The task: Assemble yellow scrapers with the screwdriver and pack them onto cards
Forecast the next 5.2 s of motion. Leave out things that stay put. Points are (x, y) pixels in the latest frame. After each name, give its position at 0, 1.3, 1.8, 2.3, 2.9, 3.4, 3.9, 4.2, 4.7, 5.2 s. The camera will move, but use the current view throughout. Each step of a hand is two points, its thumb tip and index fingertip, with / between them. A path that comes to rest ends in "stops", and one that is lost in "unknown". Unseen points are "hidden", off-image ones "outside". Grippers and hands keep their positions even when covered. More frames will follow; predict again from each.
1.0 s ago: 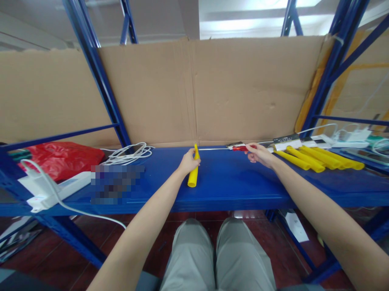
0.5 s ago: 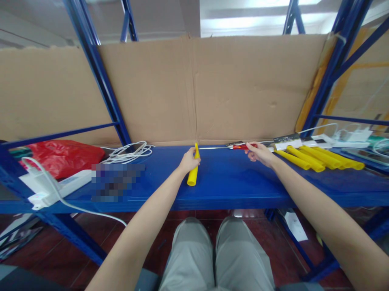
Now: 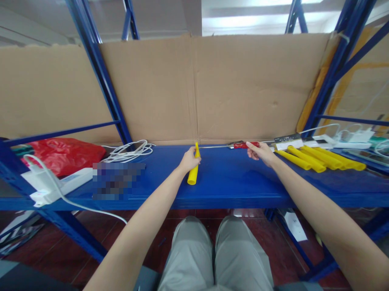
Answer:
right hand: (245, 142)/(249, 151) (242, 146)/(246, 146) (242, 132)/(248, 137) (241, 142)/(246, 145) (240, 142)/(244, 148) stops

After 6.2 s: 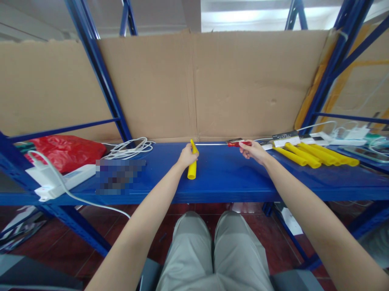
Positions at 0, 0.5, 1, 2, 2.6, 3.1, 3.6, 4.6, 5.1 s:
red-handled screwdriver: (229, 144) (229, 144) (229, 144) (253, 149) stops
black and white packaging card: (235, 141) (235, 141) (235, 141) (235, 141) (235, 141) (235, 141) (235, 141) (234, 139) (235, 130)
left hand: (196, 154)/(195, 147) (197, 154)/(196, 147) (197, 154)/(196, 146) (198, 155)/(197, 145) (200, 156)/(193, 143) (201, 152)/(193, 144) (189, 145)/(187, 139) (194, 147)/(194, 142) (198, 151)/(201, 152)
right hand: (236, 142)/(241, 147) (238, 137)/(243, 149) (238, 138)/(238, 143) (265, 153)/(258, 148) (264, 156)/(254, 149) unknown

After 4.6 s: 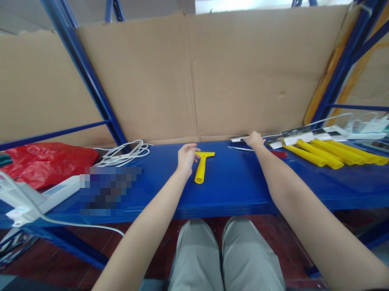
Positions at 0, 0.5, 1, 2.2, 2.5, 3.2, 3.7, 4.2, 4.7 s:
yellow plastic scraper: (202, 165) (202, 165) (202, 165) (210, 161) (210, 162) (204, 161) (198, 153) (193, 150) (185, 148)
black and white packaging card: (241, 139) (243, 128) (238, 124) (234, 135) (233, 134) (232, 135) (230, 136) (224, 138) (213, 153)
left hand: (196, 150)/(196, 145) (200, 154)/(203, 155) (201, 153)/(202, 156) (212, 159)/(212, 157) (216, 160)/(215, 159) (208, 162)/(209, 160) (203, 154)/(200, 146) (194, 145)/(194, 141) (188, 145)/(185, 140)
right hand: (243, 140)/(248, 136) (246, 130)/(255, 124) (241, 129)/(242, 130) (238, 136)/(240, 137) (238, 135)/(240, 137) (238, 136)/(240, 137) (236, 136)/(239, 136) (231, 137)/(234, 136) (221, 149)/(221, 147)

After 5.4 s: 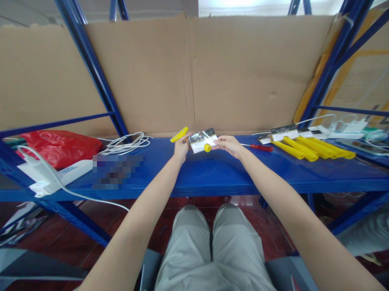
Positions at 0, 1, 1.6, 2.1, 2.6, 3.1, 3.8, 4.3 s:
yellow plastic scraper: (189, 141) (199, 142) (208, 146) (214, 149) (210, 149) (209, 150) (212, 154) (215, 156)
left hand: (195, 138)/(194, 134) (196, 140)/(188, 128) (193, 130)/(200, 134) (206, 141)/(205, 143) (200, 141)/(200, 143) (196, 139)/(194, 139) (194, 145)/(194, 139) (195, 147)/(189, 135)
right hand: (212, 142)/(213, 141) (212, 142)/(213, 141) (214, 140)/(216, 139) (215, 138)/(217, 137) (206, 150)/(208, 139) (206, 154)/(208, 136) (206, 155)/(207, 145) (208, 156)/(205, 149)

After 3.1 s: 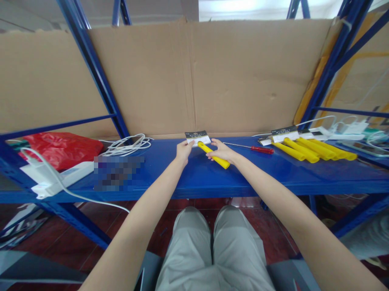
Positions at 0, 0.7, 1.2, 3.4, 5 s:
yellow plastic scraper: (210, 151) (213, 156) (215, 158) (311, 146) hidden
black and white packaging card: (198, 138) (199, 145) (201, 147) (295, 132) hidden
left hand: (196, 140)/(195, 141) (195, 146)/(194, 140) (196, 149)/(189, 137) (196, 147)/(198, 142) (200, 152)/(205, 153)
right hand: (207, 155)/(208, 138) (206, 157)/(208, 146) (209, 157)/(205, 150) (294, 138)/(291, 137) unknown

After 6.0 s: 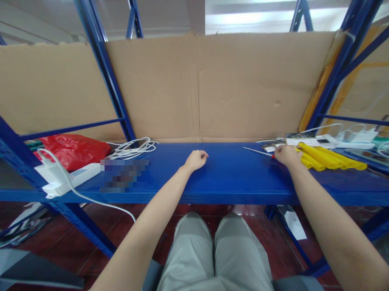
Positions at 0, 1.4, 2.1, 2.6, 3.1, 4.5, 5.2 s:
yellow plastic scraper: (293, 156) (272, 133) (223, 153) (221, 152) (218, 151) (204, 149) (202, 152)
black and white packaging card: (280, 146) (260, 124) (213, 145) (215, 144) (215, 146) (213, 150) (224, 147)
left hand: (204, 157)/(209, 158) (206, 153)/(209, 149) (209, 149)/(210, 147) (217, 150)/(216, 147) (216, 148)/(218, 148) (201, 140)/(202, 140) (204, 148)/(202, 143)
right hand: (276, 150)/(274, 152) (269, 133)/(271, 129) (223, 154)/(220, 150) (221, 153)/(219, 147) (218, 154)/(217, 142) (224, 145)/(223, 147) (234, 145)/(233, 145)

